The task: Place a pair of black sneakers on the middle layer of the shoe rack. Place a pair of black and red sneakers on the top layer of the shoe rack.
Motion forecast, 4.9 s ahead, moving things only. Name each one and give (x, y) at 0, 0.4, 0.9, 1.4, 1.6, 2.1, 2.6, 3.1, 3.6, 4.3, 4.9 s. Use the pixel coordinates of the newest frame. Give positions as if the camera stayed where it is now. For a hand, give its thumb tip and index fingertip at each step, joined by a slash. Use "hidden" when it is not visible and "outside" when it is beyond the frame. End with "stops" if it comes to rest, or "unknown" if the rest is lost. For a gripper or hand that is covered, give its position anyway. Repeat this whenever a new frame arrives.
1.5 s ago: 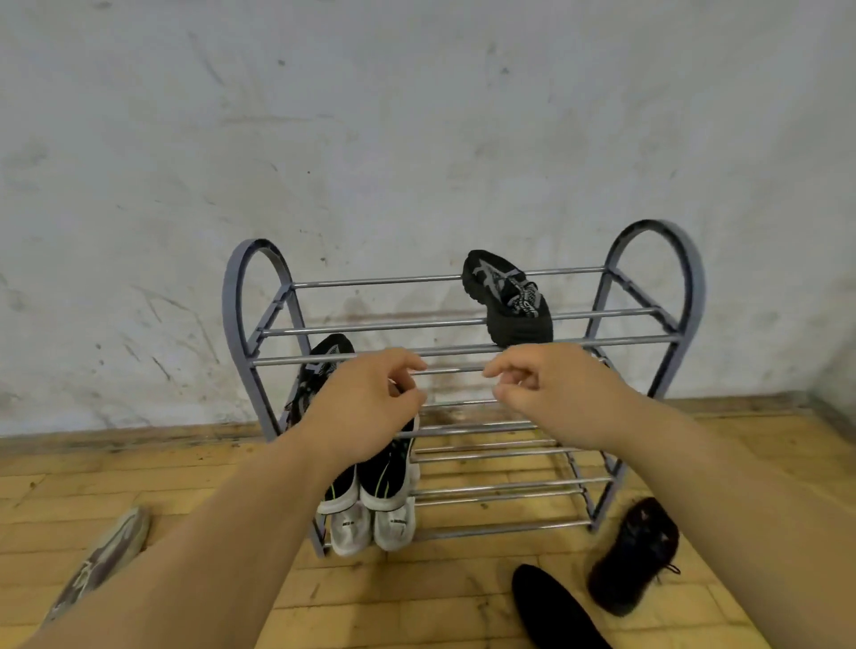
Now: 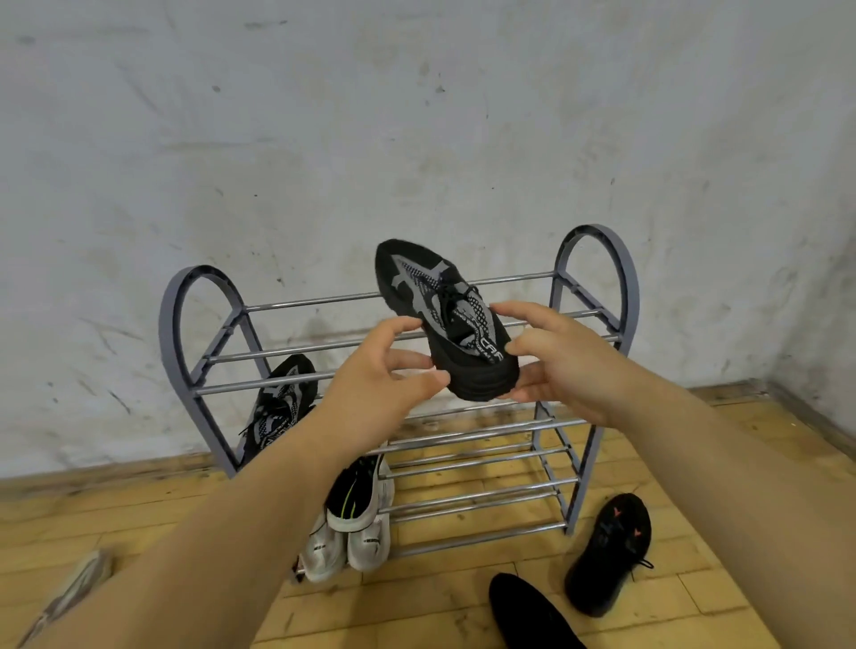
black sneaker with gray pattern: (448, 318) (448, 464) (378, 435) (334, 402) (343, 403) (334, 400) (331, 407) stops
black and red sneaker: (532, 616) (532, 616) (532, 616) (532, 616) (532, 616) (532, 616) (532, 616) (532, 616) outside (540, 528) (286, 461)
left hand: (446, 369)/(427, 321) (427, 523)/(428, 453) (371, 474)/(370, 427) (314, 460)/(302, 417) (319, 459)/(307, 407) (315, 466)/(319, 416) (400, 500)/(396, 438) (527, 638)/(523, 574) outside/(455, 578) (485, 603)/(491, 479) (187, 589)/(200, 455)
right hand: (509, 348)/(485, 312) (509, 434)/(461, 412) (407, 437)/(389, 417) (349, 428)/(352, 402) (361, 424)/(364, 400) (342, 433)/(339, 408) (478, 513)/(477, 492) outside/(584, 601) outside/(596, 638) (577, 604)/(527, 465) (281, 570)/(270, 433)

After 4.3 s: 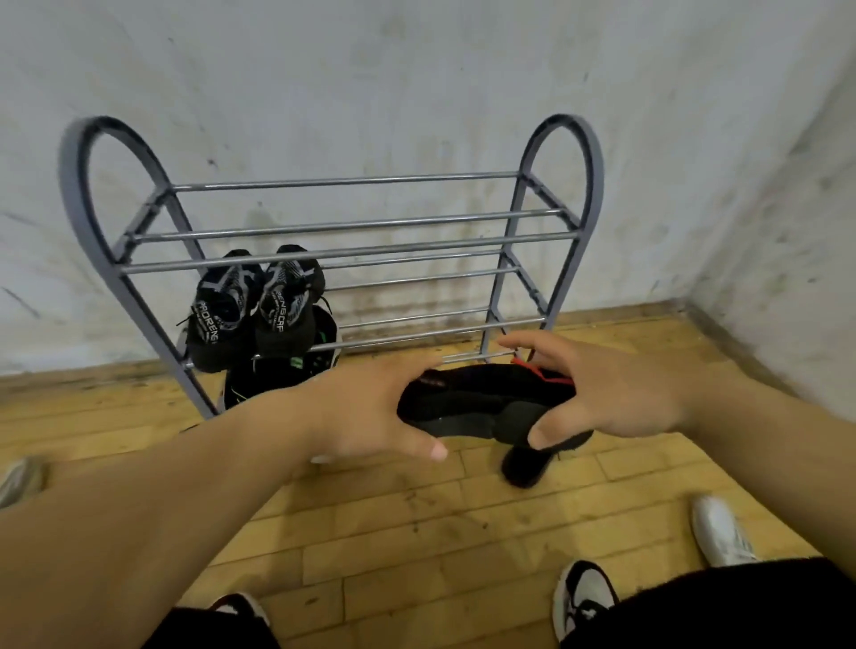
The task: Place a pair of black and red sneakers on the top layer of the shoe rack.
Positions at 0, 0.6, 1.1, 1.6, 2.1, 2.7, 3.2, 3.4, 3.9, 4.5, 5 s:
black and red sneaker: (492, 405) (251, 334) outside (193, 554) (223, 562) (173, 510) (262, 316) (393, 271) (492, 175) (450, 200) (449, 199)
black and red sneaker: (154, 476) (154, 476) (154, 476) (154, 476) (164, 474) outside outside (67, 137) (305, 163) (322, 195) (227, 195)
left hand: (445, 457)/(452, 359) (144, 435)/(140, 311) outside (121, 565)/(119, 533) (134, 538)/(130, 477) outside outside outside (260, 160)/(272, 113) (353, 219)/(329, 177) (269, 229)/(233, 188)
right hand: (530, 446)/(489, 342) (250, 408)/(226, 276) outside (141, 542)/(160, 483) (195, 529)/(223, 480) (117, 503)/(122, 442) (278, 353)/(203, 247) (444, 314)/(418, 207) (515, 191)/(547, 152) (453, 228)/(477, 182) (450, 228)/(475, 183)

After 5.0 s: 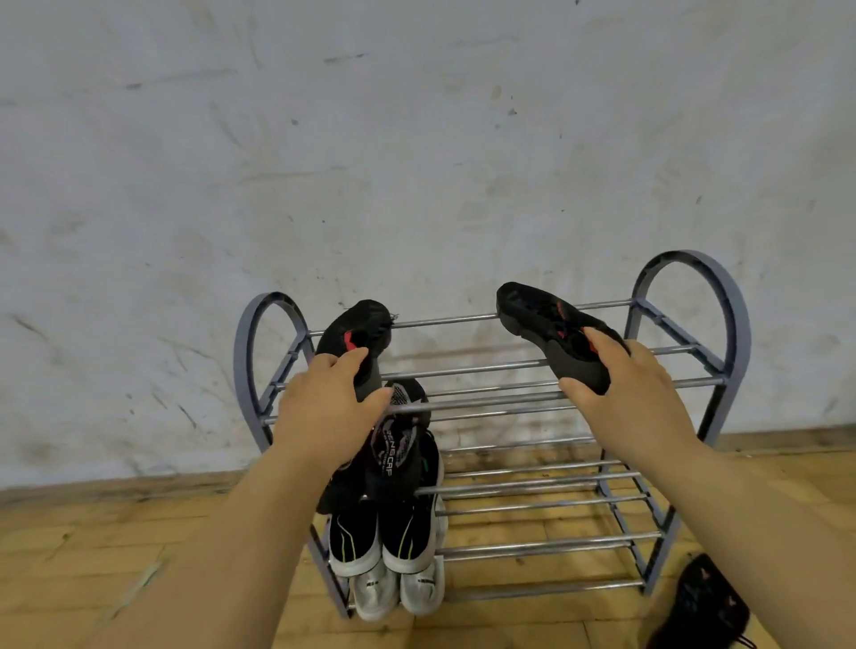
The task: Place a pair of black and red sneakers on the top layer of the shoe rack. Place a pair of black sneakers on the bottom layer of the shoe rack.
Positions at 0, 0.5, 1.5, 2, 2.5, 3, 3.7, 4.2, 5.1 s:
black and red sneaker: (559, 333) (560, 334) (425, 344) (386, 352) stops
black and red sneaker: (353, 343) (325, 344) (325, 352) (323, 352) (330, 347) stops
black sneaker with orange marks: (701, 606) (701, 606) (701, 606) (701, 606) (701, 606) (701, 606) (707, 613) outside (460, 556)
left hand: (388, 383)/(360, 343) (356, 383)/(315, 337) (327, 370)/(277, 346) (318, 376)/(280, 352) (510, 419)/(453, 355) outside/(693, 567) outside/(693, 608) outside (392, 632)/(408, 479)
right hand: (567, 376)/(591, 327) (566, 377)/(590, 328) (400, 390)/(440, 337) (365, 399)/(396, 345) (546, 413)/(547, 370) (796, 609)/(795, 570) outside outside (610, 605)/(578, 466)

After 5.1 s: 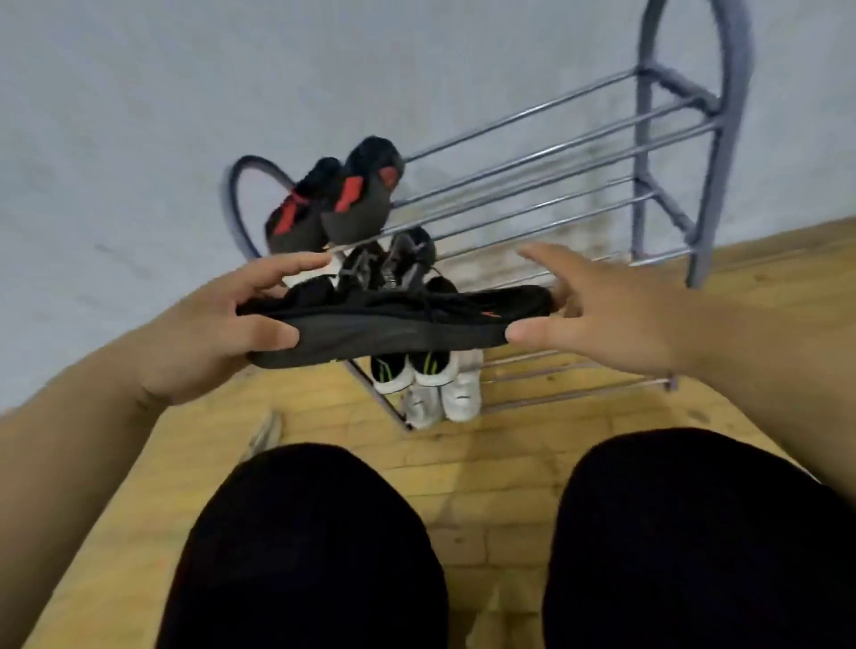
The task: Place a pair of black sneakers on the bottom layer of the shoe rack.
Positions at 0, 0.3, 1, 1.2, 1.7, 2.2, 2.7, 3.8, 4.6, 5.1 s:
black sneaker with orange marks: (399, 325) (41, 535) outside outside (241, 608) (208, 554) (204, 307) (543, 132) (473, 177) (334, 213)
black sneaker with orange marks: hidden outside outside outside outside outside outside (420, 145) (338, 102) (338, 102)
left hand: (301, 351)/(329, 263) outside outside outside outside outside (147, 397)/(97, 364) (482, 206)/(474, 156) (442, 247)/(411, 99) (330, 266)/(286, 177)
right hand: (504, 329)/(509, 239) (117, 504)/(133, 377) outside/(173, 631) outside/(237, 593) (234, 632)/(286, 551) (197, 583)/(259, 501) (175, 356)/(246, 244) (550, 187)/(604, 128) (529, 251)/(482, 64) (454, 204)/(463, 100)

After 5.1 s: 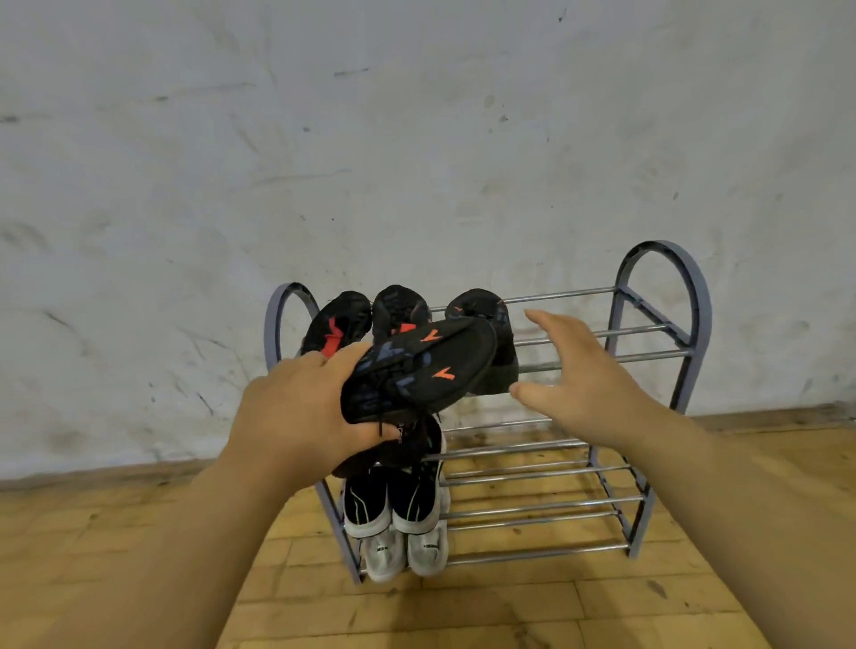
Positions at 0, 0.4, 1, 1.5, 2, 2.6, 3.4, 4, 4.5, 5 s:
black sneaker with orange marks: (408, 371) (355, 347) (408, 352) (503, 500) (482, 514) (491, 509) (527, 520) (523, 533) (565, 518) (601, 554)
black sneaker with orange marks: (484, 335) (461, 332) (576, 368) (648, 596) (563, 549) (540, 484) (544, 503) stops
left hand: (403, 423)/(369, 331) (354, 399)/(302, 332) (406, 406)/(357, 336) (476, 552)/(466, 445) (457, 540)/(451, 464) (477, 540)/(458, 482) (517, 558)/(494, 494) (522, 521)/(509, 480) (529, 510)/(521, 466) (520, 540)/(507, 489)
right hand: (513, 384)/(527, 306) (441, 378)/(473, 318) (616, 409)/(595, 346) (670, 614)/(633, 558) (558, 592)/(558, 556) (536, 548)/(537, 520) (567, 501)/(560, 486) (559, 513)/(559, 473) (582, 580)/(570, 487) (605, 596)/(604, 536)

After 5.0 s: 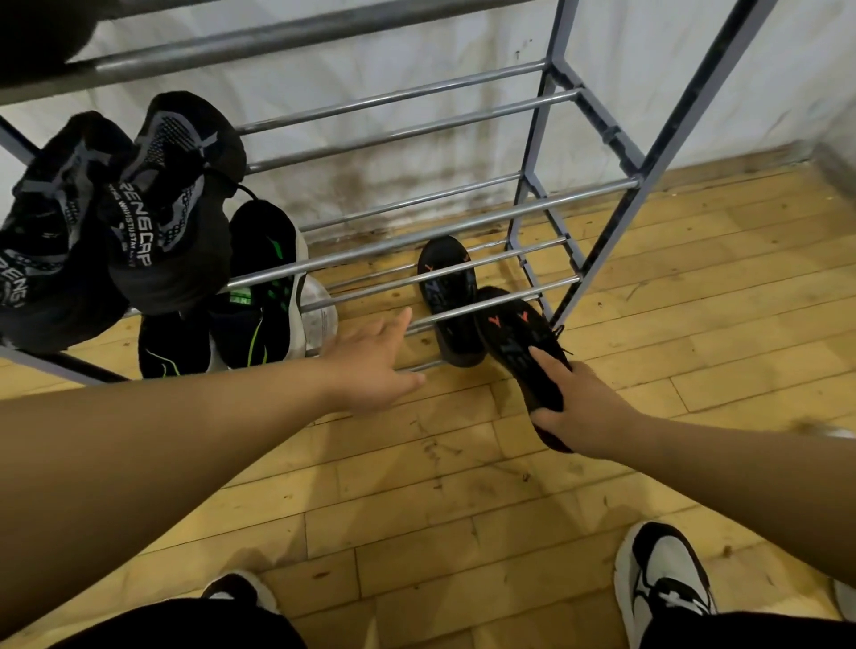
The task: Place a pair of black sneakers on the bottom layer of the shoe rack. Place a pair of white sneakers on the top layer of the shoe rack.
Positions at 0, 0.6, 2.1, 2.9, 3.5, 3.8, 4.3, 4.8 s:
black sneaker with orange marks: (528, 364) (505, 282) (569, 327) (569, 327) (569, 327) (569, 327) hidden hidden
left hand: (426, 371)/(407, 304) (417, 328)/(431, 302) (770, 492)/(765, 419) outside outside unknown
right hand: (530, 408)/(534, 341) (495, 313)/(510, 282) (814, 584)/outside outside outside unknown

